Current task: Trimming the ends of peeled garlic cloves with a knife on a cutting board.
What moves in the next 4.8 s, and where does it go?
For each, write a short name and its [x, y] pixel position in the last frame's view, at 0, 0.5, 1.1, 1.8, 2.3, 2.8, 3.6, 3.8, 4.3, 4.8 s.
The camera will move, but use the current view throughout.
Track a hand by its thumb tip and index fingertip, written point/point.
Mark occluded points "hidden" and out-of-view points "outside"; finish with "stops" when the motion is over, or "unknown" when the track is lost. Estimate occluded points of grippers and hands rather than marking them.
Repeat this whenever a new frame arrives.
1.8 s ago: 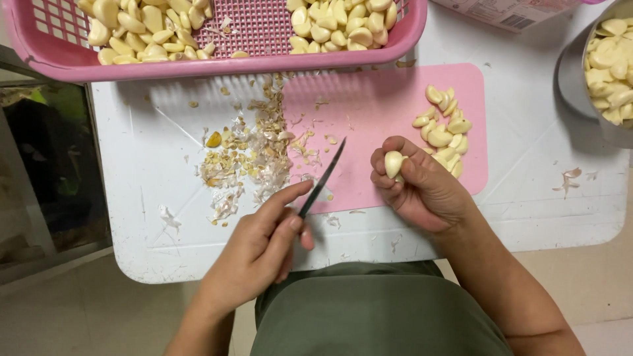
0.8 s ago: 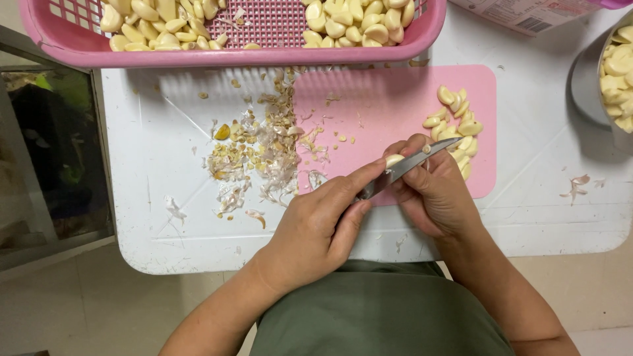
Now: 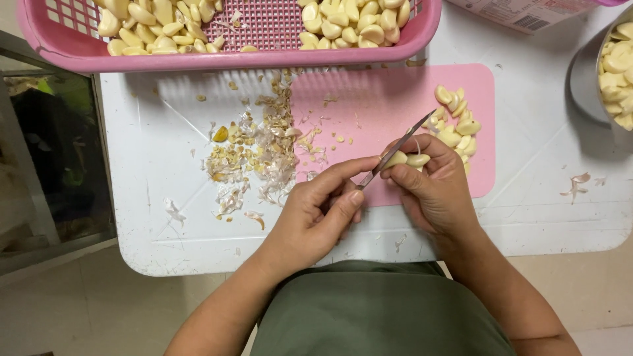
paring knife with green handle: [386, 159] [392, 167] [382, 164] [393, 166] [381, 162] [395, 165] [392, 165] [385, 157] [384, 157] [334, 146]
left hand: [360, 195]/[378, 162] [364, 201]/[380, 161] [360, 197]/[381, 161] [362, 199]/[378, 161] [359, 192]/[380, 158] [367, 197]/[383, 163] [368, 195]/[382, 154] [362, 188]/[378, 152] [360, 189]/[374, 147] [321, 183]/[334, 149]
right hand: [389, 170]/[400, 153] [389, 169]/[394, 151] [391, 167]/[391, 149] [386, 169]/[387, 151] [390, 167]/[389, 148] [391, 168]/[392, 145] [396, 166]/[397, 132] [398, 165]/[400, 132] [399, 163]/[393, 127] outside

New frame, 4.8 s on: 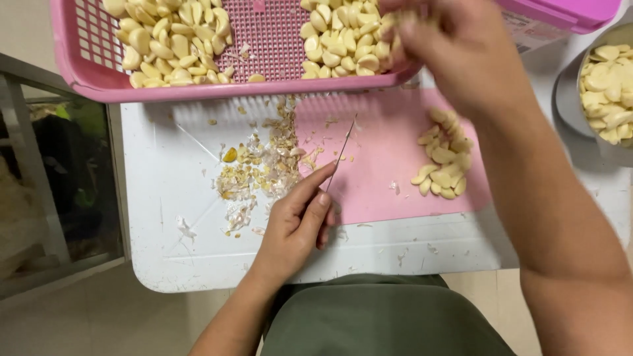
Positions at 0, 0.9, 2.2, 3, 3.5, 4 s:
paring knife with green handle: [336, 164] [336, 175] [411, 188] [382, 171] [347, 163] [353, 167]
small peeled garlic clove: hidden hidden [404, 174] [397, 186] [421, 146] [442, 110]
slim peeled garlic clove: [436, 116] [436, 116] [436, 116] [436, 116] [436, 116] [421, 115]
left hand: [325, 199]/[337, 167] [326, 203]/[333, 180] [383, 216]/[394, 181] [362, 198]/[375, 170] [336, 193]/[342, 171] [342, 194]/[344, 167]
right hand: [407, 30]/[411, 24] [432, 132]/[431, 126] [411, 170]/[397, 163] [403, 184]/[392, 157] [464, 108]/[455, 103] [420, 121]/[428, 119]

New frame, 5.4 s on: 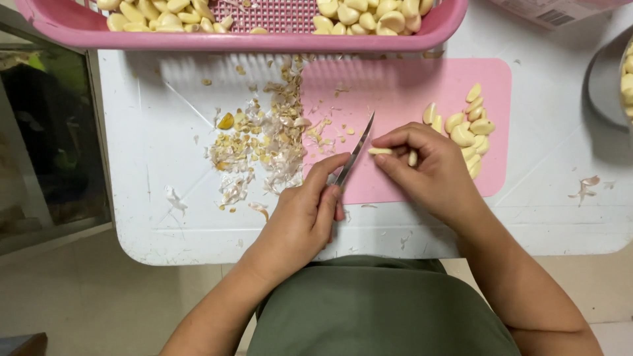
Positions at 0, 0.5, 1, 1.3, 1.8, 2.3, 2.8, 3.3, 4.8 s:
paring knife with green handle: [349, 164] [352, 173] [356, 168] [355, 169] [357, 170] [355, 169] [315, 182] [348, 169] [355, 175]
small peeled garlic clove: [412, 157] hidden hidden hidden [412, 163] [428, 161] hidden hidden hidden
slim peeled garlic clove: [381, 151] [378, 157] [378, 155] [376, 155] [379, 152] [426, 141] [420, 142] [414, 142] hidden
curved peeled garlic clove: [429, 113] [429, 113] [429, 113] [429, 113] [429, 113] [429, 113] [432, 116] [385, 149] [380, 155]
left hand: [336, 191]/[351, 161] [340, 199]/[354, 169] [342, 202]/[356, 172] [343, 200]/[358, 172] [340, 198]/[357, 175] [335, 202]/[353, 174] [280, 220]/[302, 195] [332, 206]/[342, 174] [341, 207]/[353, 179]
right hand: [377, 158]/[374, 146] [375, 162]/[377, 156] [375, 161]/[377, 154] [376, 161]/[378, 155] [379, 155]/[378, 145] [435, 137]/[421, 125] [441, 115]/[439, 106] [388, 150]/[384, 142] [378, 164]/[390, 157]

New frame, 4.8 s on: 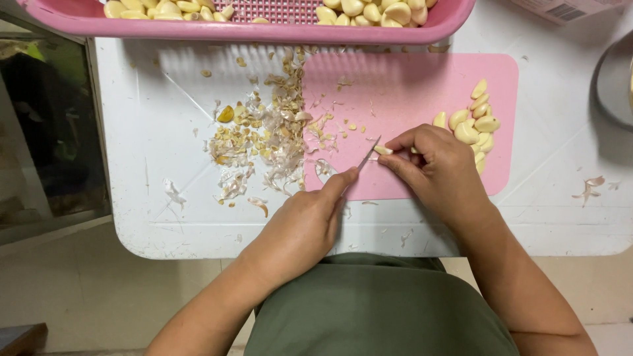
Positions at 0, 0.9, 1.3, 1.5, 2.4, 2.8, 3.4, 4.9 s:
paring knife with green handle: [357, 170] [315, 196] [350, 174] [378, 178] [390, 169] [379, 165] [390, 168] [375, 167]
slim peeled garlic clove: hidden [420, 155] [427, 163] [424, 166] [424, 165] [419, 166] stops
curved peeled garlic clove: [383, 150] [400, 162] [403, 168] [399, 171] [393, 157] [392, 164] [395, 155] [391, 163]
left hand: [342, 202]/[355, 174] [292, 220]/[314, 197] [324, 206]/[345, 177] [351, 208]/[367, 174] [371, 196]/[387, 155] [364, 191]/[385, 154] [374, 194]/[388, 152] [358, 192]/[381, 156]
right hand: [381, 159]/[393, 152] [411, 159]/[396, 149] [410, 169]/[397, 153] [402, 174]/[395, 150] [384, 175]/[394, 162] [395, 171]/[397, 151] stops

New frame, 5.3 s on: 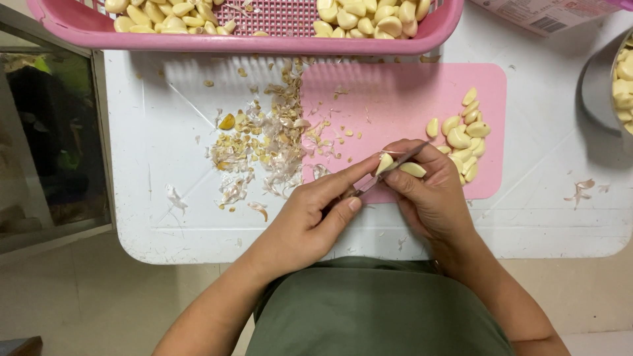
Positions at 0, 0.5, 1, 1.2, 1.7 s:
paring knife with green handle: [376, 179] [377, 169] [378, 178] [377, 167] [372, 165]

